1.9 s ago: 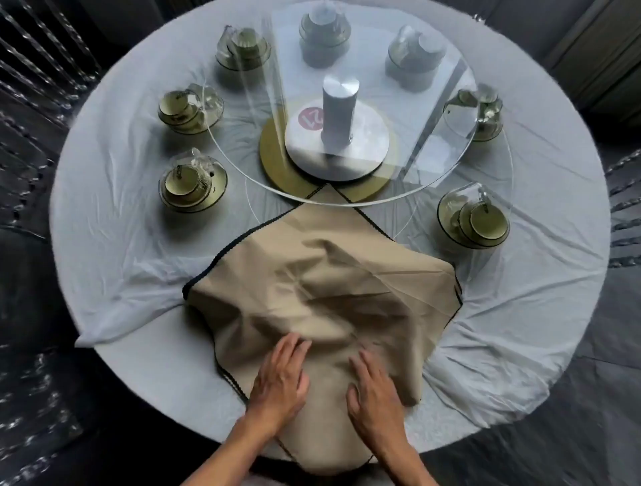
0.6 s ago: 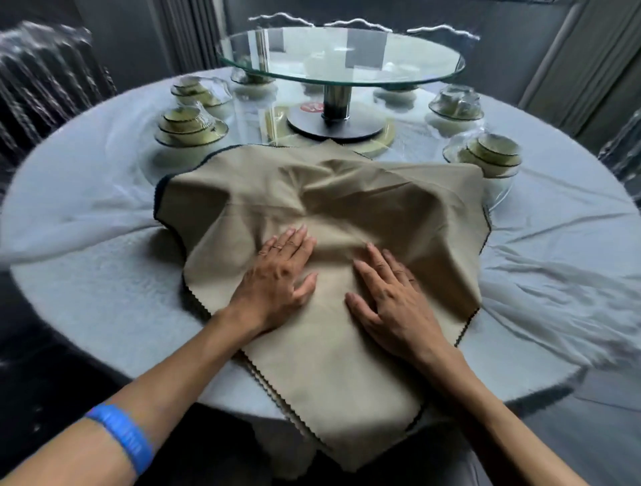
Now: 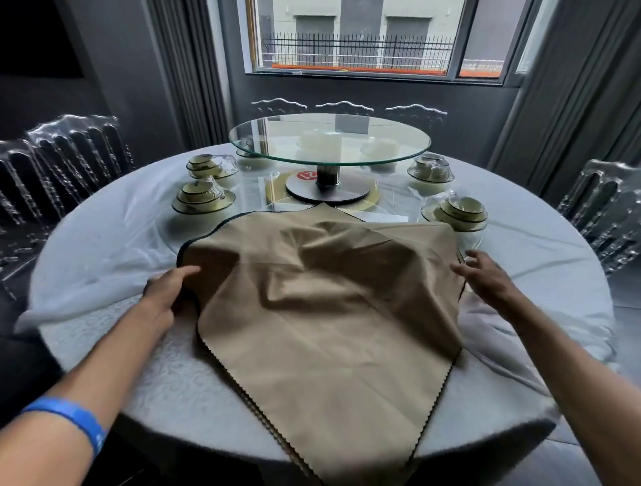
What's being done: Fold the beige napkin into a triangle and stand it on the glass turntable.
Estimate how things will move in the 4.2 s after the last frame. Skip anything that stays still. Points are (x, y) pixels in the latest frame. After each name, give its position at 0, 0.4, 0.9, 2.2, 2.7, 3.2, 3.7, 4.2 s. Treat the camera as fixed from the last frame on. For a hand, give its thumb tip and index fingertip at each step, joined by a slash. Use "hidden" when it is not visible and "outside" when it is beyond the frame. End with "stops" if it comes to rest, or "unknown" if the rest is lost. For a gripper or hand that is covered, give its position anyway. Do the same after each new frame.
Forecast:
beige cloth napkin: (329, 306) (331, 309) (333, 307) (333, 316) (332, 315) (329, 301) (329, 284) (337, 321)
left hand: (207, 268)/(197, 274) (211, 262)/(192, 252) (176, 262)/(171, 258) (314, 450)/(323, 418) (316, 411)/(319, 408) (311, 358)/(297, 384) (281, 314)/(282, 325) (286, 317)/(282, 337)
right hand: (444, 262)/(457, 256) (431, 263)/(446, 244) (474, 255)/(490, 237) (407, 428)/(390, 410) (404, 430)/(389, 404) (399, 401)/(388, 389) (404, 315)/(409, 336) (401, 308)/(419, 330)

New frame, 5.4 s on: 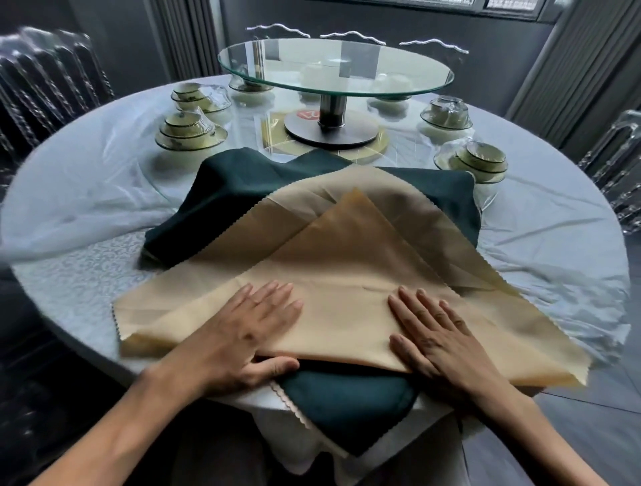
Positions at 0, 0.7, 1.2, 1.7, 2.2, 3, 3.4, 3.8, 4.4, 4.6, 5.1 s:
beige cloth napkin: (349, 281) (341, 292) (333, 289) (339, 282) (338, 281) (336, 263) (335, 267) (335, 265) (335, 264) (336, 264) (326, 268)
left hand: (290, 357)/(300, 310) (303, 379)/(301, 330) (304, 342)/(308, 290) (322, 194)/(313, 166) (326, 189)/(323, 166) (328, 164)/(326, 166) (326, 167)/(328, 161) (328, 158)/(326, 160) (326, 158)/(325, 161) (324, 162)/(322, 158) (327, 327)/(319, 309)
right hand: (406, 340)/(394, 291) (389, 347)/(386, 292) (381, 234)/(401, 202) (369, 193)/(375, 195) (375, 189)/(369, 176) (369, 174)/(369, 178) (371, 169)/(365, 166) (372, 169)/(365, 163) (367, 165)/(363, 165) (366, 165)/(361, 164) (362, 168)/(357, 163)

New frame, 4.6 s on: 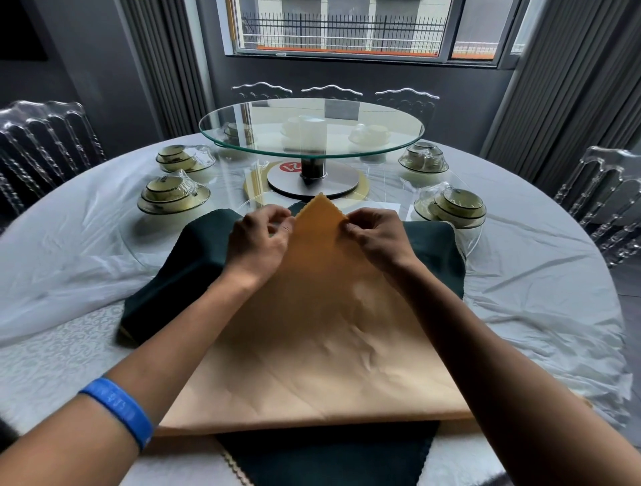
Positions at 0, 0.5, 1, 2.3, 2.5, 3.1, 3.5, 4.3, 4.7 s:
beige cloth napkin: (319, 331) (309, 335) (307, 336) (325, 335) (316, 342) (323, 342) (316, 341) (317, 373) (328, 367)
left hand: (299, 228)/(298, 223) (310, 409)/(304, 381) (308, 442)/(301, 384) (311, 421)/(304, 362) (200, 463)/(207, 384) (59, 451)/(92, 403) (47, 400)/(67, 376) (259, 266)/(255, 268) (277, 258)/(267, 244)
right hand: (343, 224)/(338, 224) (339, 227)/(335, 222) (288, 391)/(294, 349) (327, 412)/(337, 380) (322, 413)/(334, 375) (322, 414)/(334, 374) (283, 454)/(292, 384) (294, 448)/(306, 412) (309, 450)/(301, 436)

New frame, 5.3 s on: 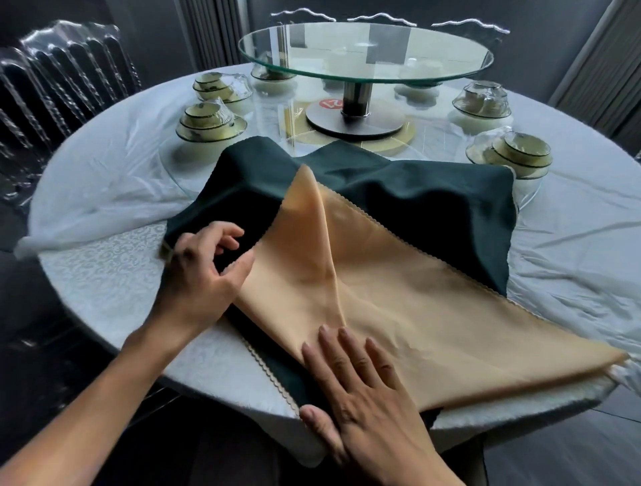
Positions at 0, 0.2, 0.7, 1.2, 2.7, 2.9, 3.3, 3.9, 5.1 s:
beige cloth napkin: (366, 301) (366, 303) (367, 300) (358, 301) (354, 289) (343, 279) (332, 277) (371, 360) (358, 354)
left hand: (254, 251)/(245, 235) (246, 286)/(241, 262) (250, 283)/(230, 273) (275, 363)/(267, 309) (378, 423)/(327, 351) (370, 418)/(332, 352) (349, 405)/(362, 332) (294, 455)/(318, 381) (309, 442)/(330, 374)
right hand: (307, 397)/(315, 345) (307, 403)/(309, 347) (304, 405)/(308, 347) (302, 406)/(321, 341) (464, 210)/(474, 205) (369, 198)/(383, 202) (351, 216)/(355, 201) (451, 303)/(456, 280) (354, 328)/(348, 289)

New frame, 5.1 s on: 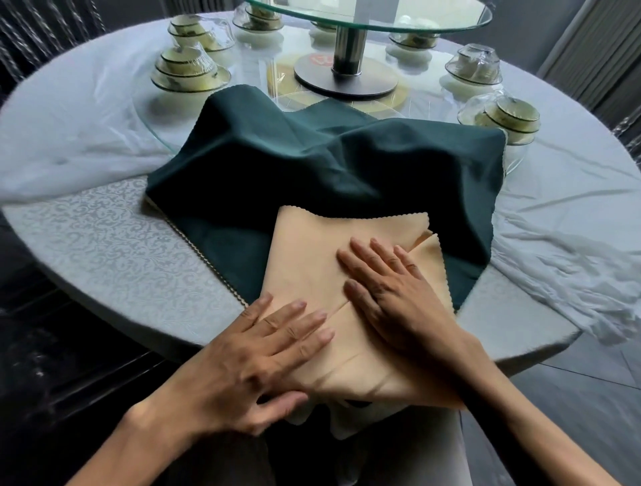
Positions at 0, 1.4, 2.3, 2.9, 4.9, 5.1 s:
beige cloth napkin: (351, 306) (372, 249) (366, 261) (374, 255) (385, 298) (364, 309)
left hand: (302, 387)/(323, 325) (331, 316)/(330, 289) (330, 361)/(329, 309) (308, 321)/(328, 314) (370, 202)/(388, 198) (354, 224)/(365, 225)
right hand: (348, 281)/(341, 246) (402, 142)/(422, 147) (396, 319)/(408, 277) (321, 348)/(328, 297) (442, 243)/(431, 248) (412, 240)/(415, 241)

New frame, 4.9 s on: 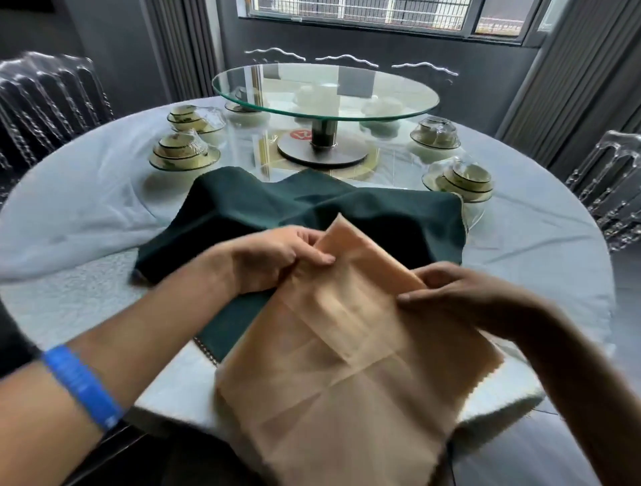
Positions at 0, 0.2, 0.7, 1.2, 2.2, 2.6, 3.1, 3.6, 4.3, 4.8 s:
beige cloth napkin: (353, 361) (341, 370) (339, 384) (339, 380) (333, 367) (337, 374) (341, 381) (337, 369) (337, 367) (333, 363)
left hand: (334, 270)/(350, 266) (328, 286)/(338, 286) (278, 349)/(294, 312) (299, 316)/(307, 302) (280, 327)/(288, 326) (255, 361)/(268, 364) (326, 323)/(314, 324) (326, 365)/(318, 348) (334, 424)/(327, 363) (250, 337)/(249, 301)
right hand: (399, 306)/(391, 310) (382, 298)/(386, 298) (390, 335)/(390, 291) (367, 300)/(371, 290) (394, 344)/(400, 335) (391, 404)/(381, 401) (347, 335)/(360, 333) (349, 349)/(344, 330) (367, 372)/(366, 335) (321, 422)/(320, 376)

